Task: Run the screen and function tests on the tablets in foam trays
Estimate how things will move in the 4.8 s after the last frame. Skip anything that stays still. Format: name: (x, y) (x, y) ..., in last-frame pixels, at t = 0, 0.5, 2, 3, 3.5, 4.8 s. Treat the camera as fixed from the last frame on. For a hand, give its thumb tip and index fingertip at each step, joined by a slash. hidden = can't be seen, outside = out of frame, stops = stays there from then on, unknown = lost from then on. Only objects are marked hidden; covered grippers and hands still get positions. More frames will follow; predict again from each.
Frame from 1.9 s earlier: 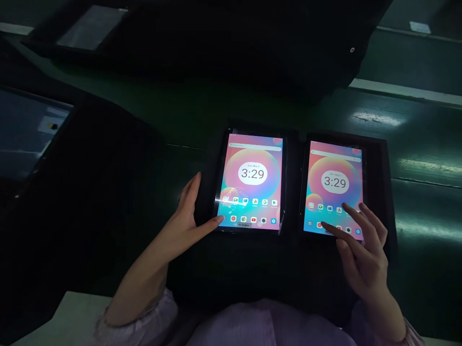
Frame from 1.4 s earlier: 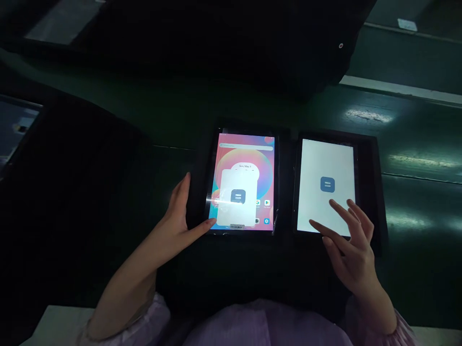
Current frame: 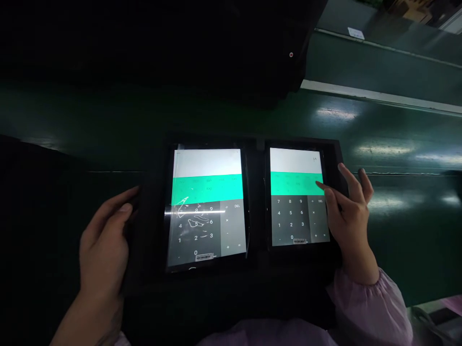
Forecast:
left hand: (134, 205)/(136, 190) (141, 204)/(144, 191) (145, 208)/(155, 192) (182, 209)/(158, 184) (165, 207)/(157, 183) (182, 171)/(168, 151)
right hand: (323, 192)/(311, 185) (291, 210)/(280, 203) (229, 204)/(221, 193) (216, 214)/(206, 209) (234, 198)/(225, 190) (316, 180)/(304, 171)

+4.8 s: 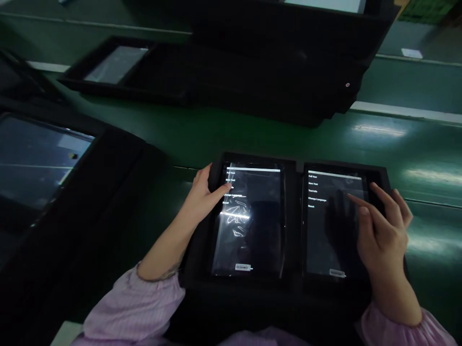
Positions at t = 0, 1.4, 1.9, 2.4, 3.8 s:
left hand: (230, 181)/(219, 161) (219, 190)/(212, 171) (218, 192)/(214, 170) (219, 183)/(216, 167) unknown
right hand: (362, 209)/(346, 197) (322, 228)/(306, 218) (348, 218)/(330, 214) (352, 218)/(331, 212) (355, 208)/(342, 199)

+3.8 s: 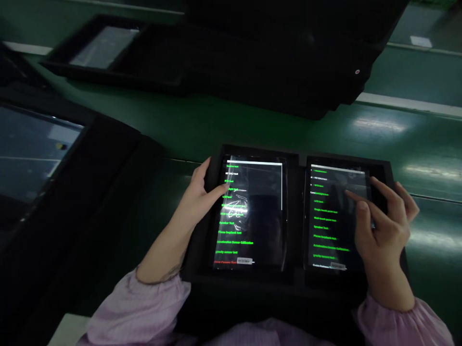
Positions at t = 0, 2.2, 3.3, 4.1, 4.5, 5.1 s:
black foam tray with two tablets: (296, 218) (445, 239) (411, 206) stops
black foam tray with two tablets: (40, 183) (212, 240) (272, 232) (277, 234) stops
right hand: (358, 203)/(345, 194) (376, 260)/(364, 227) (338, 205)/(344, 193) (343, 201)/(343, 190) (226, 242)/(229, 213) (29, 232)/(66, 219)

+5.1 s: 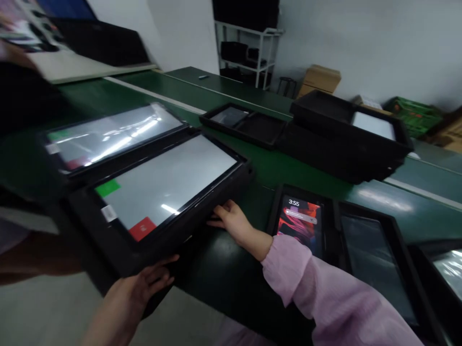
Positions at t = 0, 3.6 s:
black foam tray with two white-screen tablets: (141, 173) outside
left hand: (158, 261)/(162, 259) (269, 208)/(257, 201)
right hand: (205, 201)/(212, 201) (457, 307)/(437, 296)

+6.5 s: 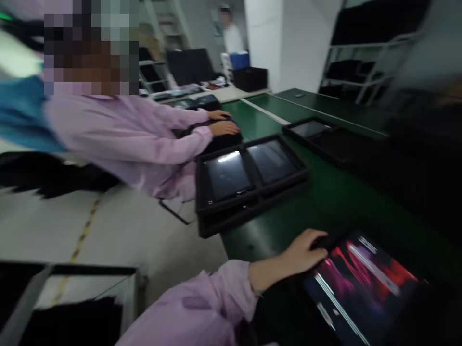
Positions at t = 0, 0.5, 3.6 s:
left hand: (326, 256)/(329, 237) (334, 251)/(325, 223) (353, 267)/(326, 213)

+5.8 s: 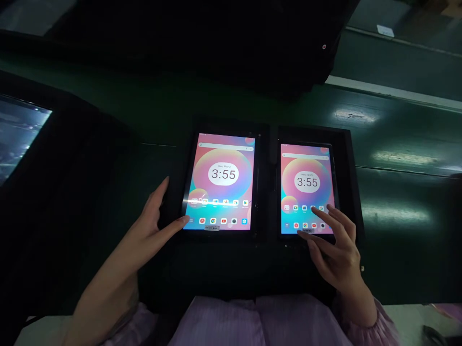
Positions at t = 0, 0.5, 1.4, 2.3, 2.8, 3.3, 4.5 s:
left hand: (188, 210)/(165, 177) (191, 214)/(165, 177) (183, 202)/(167, 177) unknown
right hand: (307, 235)/(297, 232) (305, 231)/(294, 230) (323, 210)/(314, 206) (329, 183)/(318, 179) (310, 195)/(299, 197) (327, 188)/(316, 186) (243, 189)/(235, 180)

